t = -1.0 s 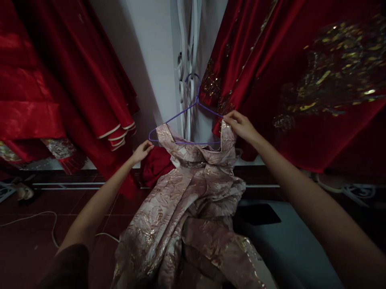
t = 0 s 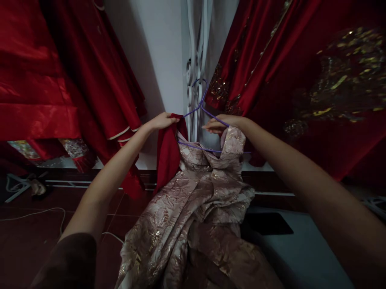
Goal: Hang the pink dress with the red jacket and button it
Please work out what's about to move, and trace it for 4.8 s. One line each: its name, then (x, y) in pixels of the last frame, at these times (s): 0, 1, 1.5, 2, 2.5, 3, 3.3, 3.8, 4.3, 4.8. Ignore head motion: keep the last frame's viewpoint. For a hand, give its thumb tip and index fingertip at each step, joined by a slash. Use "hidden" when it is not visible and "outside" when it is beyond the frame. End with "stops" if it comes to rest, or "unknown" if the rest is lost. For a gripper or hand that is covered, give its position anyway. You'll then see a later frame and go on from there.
short red jacket with gold clasps: (168, 149) (179, 137) (188, 132) (194, 132) (200, 132) (203, 132) (199, 137) (202, 143) (200, 146) (201, 146)
left hand: (178, 121)/(178, 124) (184, 119)/(187, 124) (181, 128)/(181, 129) (181, 132)/(181, 127) (181, 133)/(182, 127) (184, 134)/(184, 128) (184, 134)/(184, 129) (191, 142)/(189, 140) (194, 154)/(189, 149) (199, 157)/(197, 153)
right hand: (203, 129)/(207, 132) (198, 135)/(199, 126) (237, 121)/(235, 116) (269, 131)/(267, 120) (286, 136)/(285, 127) (246, 129)/(249, 125) (207, 136)/(206, 131) (198, 153)/(202, 148) (200, 156)/(200, 151) (202, 154)/(199, 149)

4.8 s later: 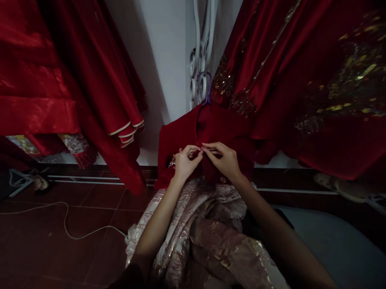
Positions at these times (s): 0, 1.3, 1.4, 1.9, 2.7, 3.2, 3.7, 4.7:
left hand: (203, 154)/(201, 150) (206, 147)/(208, 146) (205, 147)/(206, 146) (208, 152)/(207, 144) (179, 155)/(180, 152) (182, 154)/(181, 150) (181, 155)/(181, 152) (184, 171)/(183, 168)
right hand: (207, 151)/(203, 145) (207, 151)/(214, 139) (208, 159)/(215, 146) (233, 166)/(237, 160) (182, 159)/(183, 151) (185, 155)/(180, 146) (184, 152)/(181, 146) (204, 171)/(205, 168)

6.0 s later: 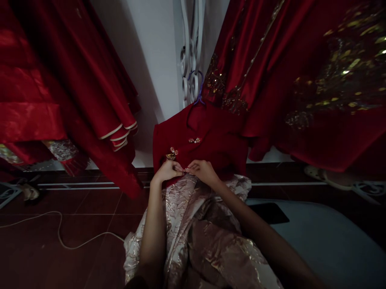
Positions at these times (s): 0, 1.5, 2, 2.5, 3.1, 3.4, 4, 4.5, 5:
left hand: (184, 175)/(183, 173) (187, 174)/(183, 171) (185, 173)/(182, 172) (187, 175)/(182, 172) (186, 176)/(181, 173) (186, 172)/(182, 168) (176, 154)/(176, 154) (182, 152)/(182, 159) (199, 146)/(197, 141)
right hand: (186, 171)/(188, 170) (190, 171)/(192, 170) (188, 171)/(191, 170) (188, 172)/(190, 171) (188, 173)/(189, 172) (188, 172)/(191, 171) (192, 178)/(194, 175) (200, 184)/(201, 180) (214, 189)/(212, 184)

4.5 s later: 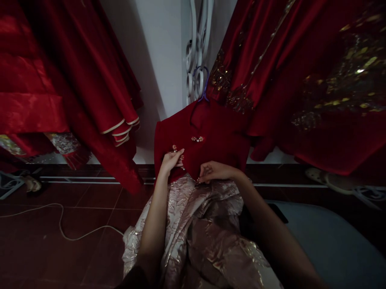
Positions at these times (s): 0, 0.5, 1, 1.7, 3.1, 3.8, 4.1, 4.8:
short red jacket with gold clasps: (201, 141) (203, 143) (203, 143) (202, 144) hidden (164, 167) stops
left hand: (184, 150)/(183, 156) (201, 144)/(199, 139) (202, 141)/(202, 139) (195, 138)/(200, 128) unknown
right hand: (201, 182)/(201, 178) (215, 187)/(213, 183) (213, 186)/(211, 182) (205, 128)/(205, 130) (250, 122)/(247, 122) (254, 117)/(252, 115) (252, 150)/(250, 150) (258, 139)/(257, 138)

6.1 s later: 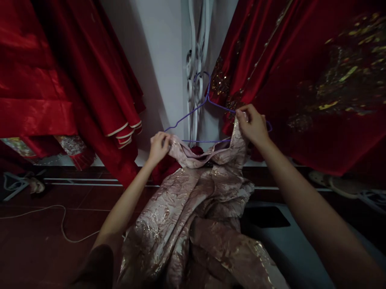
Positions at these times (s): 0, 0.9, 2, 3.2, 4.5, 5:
short red jacket with gold clasps: (168, 167) (168, 167) (155, 155) (180, 137) (199, 136) (200, 141)
left hand: (170, 139)/(172, 140) (161, 129)/(162, 131) (162, 127)/(162, 131) (184, 117)/(181, 121) (182, 127)/(178, 127) (201, 147)/(200, 144)
right hand: (237, 113)/(235, 114) (235, 114)/(235, 115) (229, 116)/(234, 118) unknown

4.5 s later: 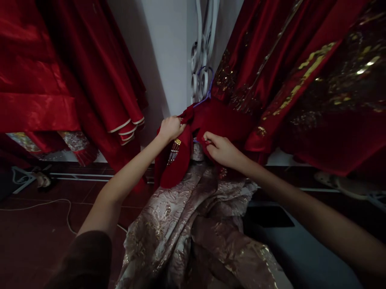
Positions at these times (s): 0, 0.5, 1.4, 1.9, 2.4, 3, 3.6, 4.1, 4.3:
left hand: (186, 124)/(182, 124) (205, 144)/(204, 142) (202, 151)/(200, 146) (205, 148)/(205, 146) (205, 148)/(207, 146) (213, 140)/(214, 139) (183, 150)/(183, 151) (186, 149)/(183, 148) (185, 146)/(184, 147)
right hand: (209, 146)/(206, 146) (214, 149)/(210, 144) (209, 147)/(205, 142) (209, 145)/(205, 139) (210, 145)/(207, 139) (207, 154)/(218, 129) (241, 153)/(238, 145) (195, 157)/(194, 146) (186, 152)/(189, 149)

